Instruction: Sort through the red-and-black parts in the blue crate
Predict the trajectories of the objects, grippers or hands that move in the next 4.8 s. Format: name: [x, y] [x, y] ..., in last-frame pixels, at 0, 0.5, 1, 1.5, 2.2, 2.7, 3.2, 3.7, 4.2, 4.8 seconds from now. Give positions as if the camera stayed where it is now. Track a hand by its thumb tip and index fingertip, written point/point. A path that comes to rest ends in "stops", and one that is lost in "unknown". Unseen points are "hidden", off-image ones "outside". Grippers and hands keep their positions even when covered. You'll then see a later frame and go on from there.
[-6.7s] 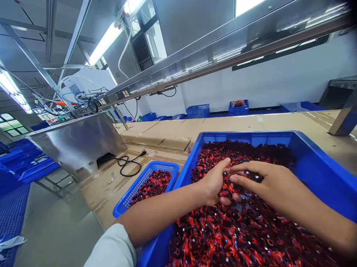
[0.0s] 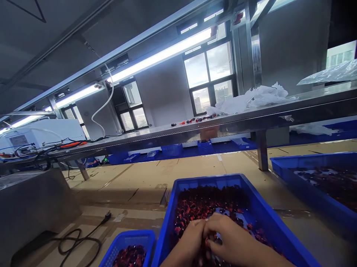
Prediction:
handful of red-and-black parts: hidden [202, 235] [203, 226] [200, 224] hidden hidden [196, 232] hidden hidden hidden
small red-and-black part: hidden [212, 214] [218, 208] [222, 210] [210, 230] [219, 234] [214, 219] [220, 244] [223, 220] hidden
left hand: [209, 218]/[213, 241] [207, 210]/[211, 221] [207, 206]/[209, 215] [210, 210]/[210, 219] [213, 232]/[215, 223] [217, 234]/[216, 223] [216, 233]/[208, 218] [220, 261]/[216, 241] [221, 250]/[218, 229] [224, 240]/[220, 218]
right hand: [213, 244]/[206, 249] [211, 209]/[207, 210] [215, 201]/[210, 203] [216, 203]/[213, 205] [204, 229]/[217, 233] [219, 238]/[222, 236] [216, 223]/[214, 221] [220, 240]/[213, 236] [216, 225]/[219, 214] [207, 209]/[213, 233]

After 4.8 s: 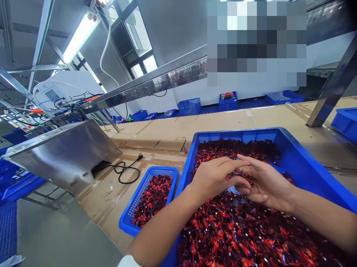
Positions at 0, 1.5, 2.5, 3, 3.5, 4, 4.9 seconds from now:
handful of red-and-black parts: hidden [226, 177] [219, 166] [218, 171] [222, 172] [221, 170] [217, 174]
small cluster of red-and-black parts: hidden [254, 177] [251, 172] [256, 171] [247, 174] [260, 169] [257, 163]
left hand: [247, 180]/[246, 164] [256, 185]/[248, 160] [233, 152]/[228, 153] [213, 142]/[232, 163] [224, 151]/[230, 148] [233, 156]/[231, 173] [236, 163]/[225, 171]
right hand: [232, 155]/[235, 174] [237, 165]/[246, 181] [233, 172]/[232, 171] [238, 168]/[238, 170] [225, 171]/[222, 169] [238, 166]/[231, 162] [245, 146]/[247, 161]

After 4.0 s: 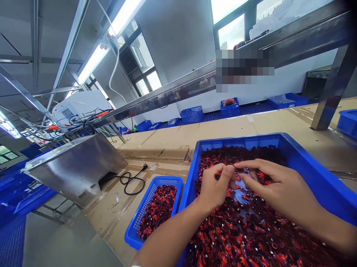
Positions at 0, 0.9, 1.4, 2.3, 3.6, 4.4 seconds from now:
left hand: [233, 164]/[234, 182] [235, 171]/[227, 179] [257, 192]/[237, 179] [217, 161]/[216, 162] [235, 169]/[253, 170] [231, 168]/[243, 177]
right hand: [239, 174]/[232, 169] [245, 154]/[249, 168] [229, 171]/[233, 188] [228, 169]/[231, 191] [228, 174]/[232, 193] [226, 176]/[228, 192]

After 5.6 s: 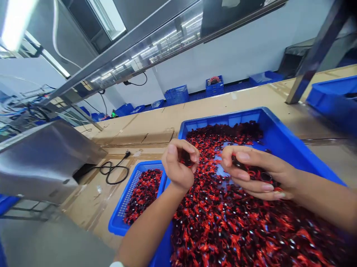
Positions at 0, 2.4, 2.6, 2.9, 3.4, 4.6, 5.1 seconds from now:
handful of red-and-black parts: [185, 157] hidden hidden hidden hidden [226, 170] [224, 165]
small red-and-black part: hidden hidden hidden hidden hidden [256, 148] [279, 159]
left hand: [170, 142]/[191, 154] [276, 175]/[273, 167] [307, 210]/[279, 165] [320, 238]/[295, 180] [289, 203]/[273, 164] [232, 158]/[235, 164] [229, 161]/[229, 153]
right hand: [233, 156]/[227, 166] [239, 149]/[223, 160] [250, 145]/[235, 164] [242, 144]/[236, 162] [243, 143]/[250, 151] [241, 148]/[232, 133] [270, 175]/[263, 174]

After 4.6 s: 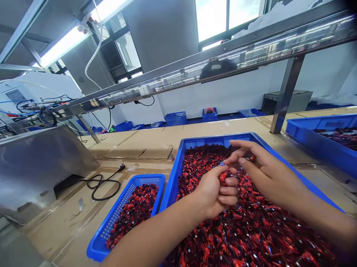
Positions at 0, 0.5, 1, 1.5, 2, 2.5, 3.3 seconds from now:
handful of red-and-black parts: [225, 179] [223, 171] [225, 170] [227, 178] [225, 177] [224, 175] [234, 177]
small red-and-black part: [249, 157] [265, 159] [301, 176] [263, 169] [299, 200] [310, 173] [292, 193]
small red-and-black part: hidden hidden hidden [232, 175] [244, 177] [257, 158] [256, 177]
left hand: [230, 168]/[233, 172] [228, 165]/[227, 162] [244, 166]/[234, 176] [215, 176]/[236, 185] [244, 170]/[252, 174] [236, 155]/[233, 158] [227, 162]/[225, 186]
right hand: [237, 156]/[229, 145] [259, 168]/[256, 175] [276, 176]/[287, 191] [228, 177]/[251, 176] [251, 183]/[276, 204] [252, 166]/[289, 183] [250, 177]/[273, 196]

